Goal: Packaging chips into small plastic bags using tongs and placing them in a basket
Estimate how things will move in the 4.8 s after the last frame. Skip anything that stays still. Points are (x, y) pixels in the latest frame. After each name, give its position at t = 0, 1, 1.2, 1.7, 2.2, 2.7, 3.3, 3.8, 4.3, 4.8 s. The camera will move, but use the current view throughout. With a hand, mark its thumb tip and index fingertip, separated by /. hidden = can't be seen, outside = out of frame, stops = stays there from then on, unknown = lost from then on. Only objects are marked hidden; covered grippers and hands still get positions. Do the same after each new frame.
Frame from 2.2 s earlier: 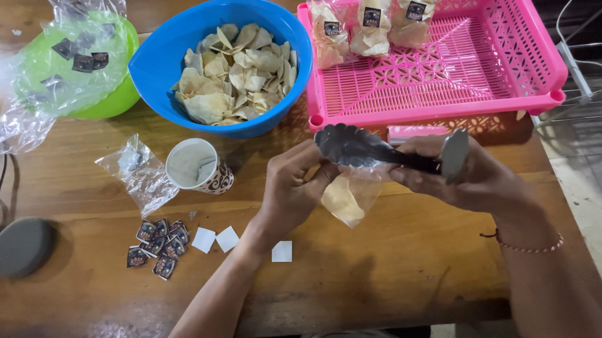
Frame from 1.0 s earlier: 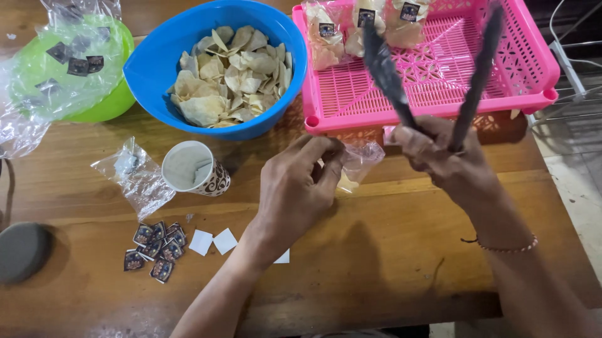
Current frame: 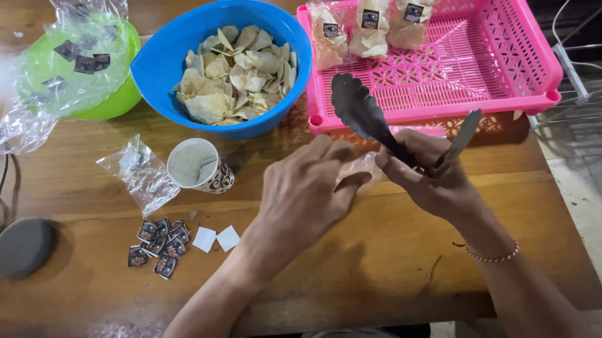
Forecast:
metal tongs: (409, 139) (393, 115) (392, 111) (400, 102) (400, 96) (399, 100) (422, 145) (396, 164) (440, 158) (445, 161)
small clear plastic bag with chips: (359, 171) (365, 162) (366, 166) (374, 162) (378, 161) (374, 171) (363, 181) (359, 186) (367, 177) (356, 168)
left hand: (365, 177)/(349, 160) (346, 164)/(350, 138) (347, 176)/(351, 144) (352, 169)/(352, 161) (350, 183)/(361, 155) (371, 193)/(344, 190) (350, 185)/(335, 188) (341, 186)/(332, 184) (368, 215)/(354, 150) (365, 194)/(370, 187)
right hand: (378, 156)/(389, 169) (378, 152)/(378, 158) (382, 154)/(379, 155) (395, 152)/(398, 150) (394, 151)/(394, 142) (390, 154)/(387, 147) (398, 177)/(394, 155) (382, 186)/(390, 192) (396, 178)/(397, 168) (408, 174)/(404, 144)

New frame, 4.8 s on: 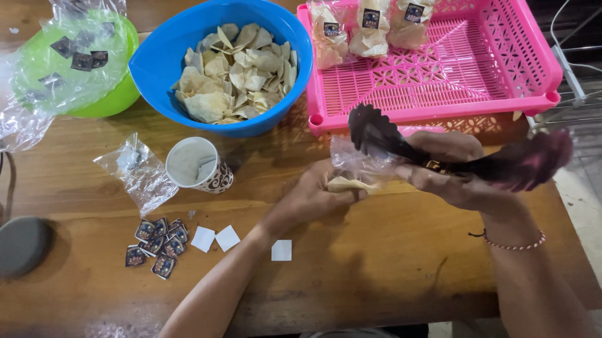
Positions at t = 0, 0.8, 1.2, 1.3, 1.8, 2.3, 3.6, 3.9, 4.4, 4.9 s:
metal tongs: (447, 160) (376, 159) (443, 161) (457, 143) (363, 162) (385, 143) (396, 91) (403, 86) (418, 86) (416, 86)
small clear plastic bag with chips: (357, 167) (350, 159) (355, 165) (360, 166) (356, 168) (357, 152) (366, 159) (378, 147) (389, 150) (384, 147)
left hand: (366, 193)/(371, 186) (345, 174)/(341, 179) (340, 179)/(345, 179) (340, 177)/(351, 171) (351, 181)/(353, 179) (345, 173)/(354, 171) (358, 186)/(350, 146) (361, 170)/(358, 135) (369, 170)/(379, 147) (369, 154)/(366, 153)
right hand: (410, 173)/(406, 143) (378, 162)/(382, 150) (408, 171)/(406, 144) (423, 160)/(432, 125) (392, 157)/(391, 155) (406, 166)/(396, 140) (397, 138)/(413, 151) (399, 134)/(418, 148) (409, 129)/(411, 141) (402, 134)/(402, 137)

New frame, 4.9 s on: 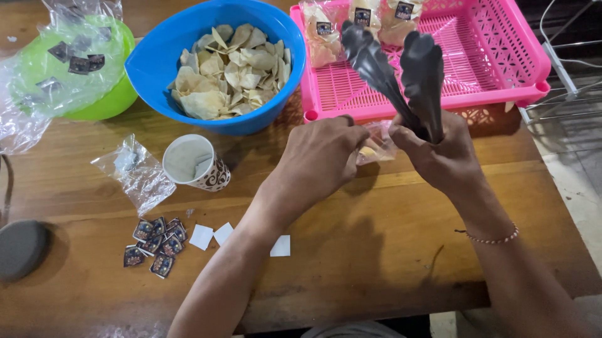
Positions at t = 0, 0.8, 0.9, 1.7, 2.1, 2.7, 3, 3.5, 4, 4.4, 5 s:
metal tongs: (404, 83) (377, 104) (377, 103) (417, 71) (378, 92) (426, 66) (425, 64) (427, 61) (375, 12) (317, 33) (277, 54)
small clear plastic bag with chips: (376, 144) hidden hidden (366, 123) (373, 129) (385, 137) (385, 164) (373, 157) (331, 148) (327, 142) (325, 145)
left hand: (361, 150)/(359, 150) (359, 178)/(366, 160) (365, 180)/(369, 160) (349, 146)/(357, 106) (364, 168)/(372, 137) (387, 142)/(375, 98) (369, 210)/(348, 129) (378, 178)/(389, 154) (334, 176)/(338, 168) (334, 168)/(339, 157) (331, 166)/(336, 154)
right hand: (393, 130)/(393, 133) (382, 137)/(399, 127) (388, 135)/(401, 124) (392, 121)/(414, 114) (387, 135)/(400, 119) (405, 132)/(398, 120) (390, 135)/(386, 122) (378, 132)/(372, 119) (402, 61)/(403, 52) (321, 69)/(351, 10) (280, 72)/(301, 38)

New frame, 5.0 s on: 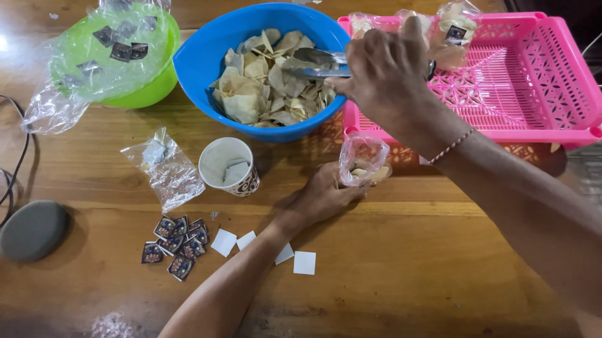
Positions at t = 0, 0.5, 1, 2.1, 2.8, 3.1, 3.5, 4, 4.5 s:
metal tongs: (329, 64) (347, 51) (393, 55) (426, 143) (367, 147) (385, 150) (337, 143) (368, 112) (394, 147)
small clear plastic bag with chips: (364, 161) (359, 155) (357, 149) (358, 156) (360, 175) (358, 173) (355, 170) (371, 164) (353, 176)
pale chip: hidden (305, 61) (342, 64) hidden hidden hidden hidden hidden hidden
left hand: (369, 185)/(374, 172) (364, 184)/(358, 189) (362, 177)/(357, 189) (370, 178)/(369, 177) (369, 177)/(365, 178) (366, 182)/(360, 183) (370, 179)/(361, 184) (370, 180)/(363, 191) (373, 180)/(362, 194)
right hand: (328, 82)/(359, 52) (360, 66)/(384, 48) (411, 84)/(415, 63) (448, 174)/(445, 153) (395, 152)/(399, 149) (416, 169)/(412, 155) (397, 155)/(406, 162) (408, 156)/(412, 169) (423, 158)/(418, 157)

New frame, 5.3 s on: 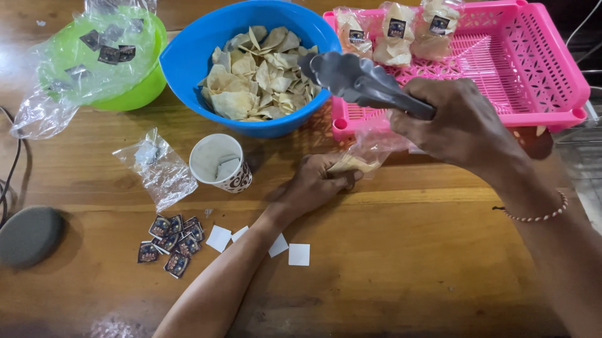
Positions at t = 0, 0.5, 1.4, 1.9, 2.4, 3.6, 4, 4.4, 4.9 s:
metal tongs: (372, 86) (339, 122) (350, 42) (324, 46) (311, 58) (416, 47) (462, 96) (423, 124) (392, 144)
small clear plastic bag with chips: (365, 153) (354, 161) (346, 139) (344, 138) (347, 139) (338, 133) (346, 132) (343, 145) (346, 156)
pale chip: hidden hidden hidden hidden (278, 63) (320, 49) (367, 105) (353, 133) (354, 153)
left hand: (359, 175)/(361, 173) (360, 174)/(355, 170) (350, 167)/(356, 157) (347, 167)/(353, 152) (349, 167)/(354, 154) (346, 161)/(351, 150) (344, 156)/(345, 145) (344, 159)/(343, 144) (340, 172)/(341, 149)
right hand: (395, 124)/(411, 129) (386, 139)/(393, 139) (365, 83)/(401, 64) (341, 78)/(352, 24) (322, 76)/(339, 36) (424, 71)/(448, 74) (481, 117)/(485, 87) (449, 138)/(469, 103) (443, 138)/(450, 134)

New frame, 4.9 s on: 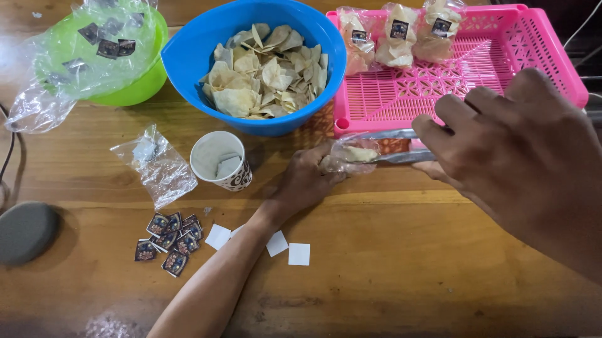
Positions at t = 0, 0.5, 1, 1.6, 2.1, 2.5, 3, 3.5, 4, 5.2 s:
metal tongs: (400, 146) (426, 106) (377, 75) (380, 70) (419, 52) (313, 153) (354, 124) (366, 130) (372, 132) (401, 71)
small clear plastic bag with chips: (350, 157) (337, 142) (346, 149) (346, 151) (342, 141) (343, 151) (366, 162) (360, 167) (358, 168) (375, 156)
left hand: (344, 173)/(345, 150) (353, 160)/(335, 176) (352, 162)/(343, 163) (352, 173)/(342, 169) (348, 159)/(319, 172) (346, 160)/(341, 162) (354, 158)/(351, 141) (348, 148)/(321, 162) (353, 145)/(356, 117) (421, 209)/(429, 185)
right hand: (451, 141)/(459, 137) (441, 144)/(458, 92) (368, 132)/(375, 143) (370, 125)/(373, 127) (385, 101)/(407, 115) (365, 152)/(354, 129) (373, 152)/(384, 137) (384, 161)/(387, 156) (389, 166)/(398, 170) (393, 134)/(385, 127)

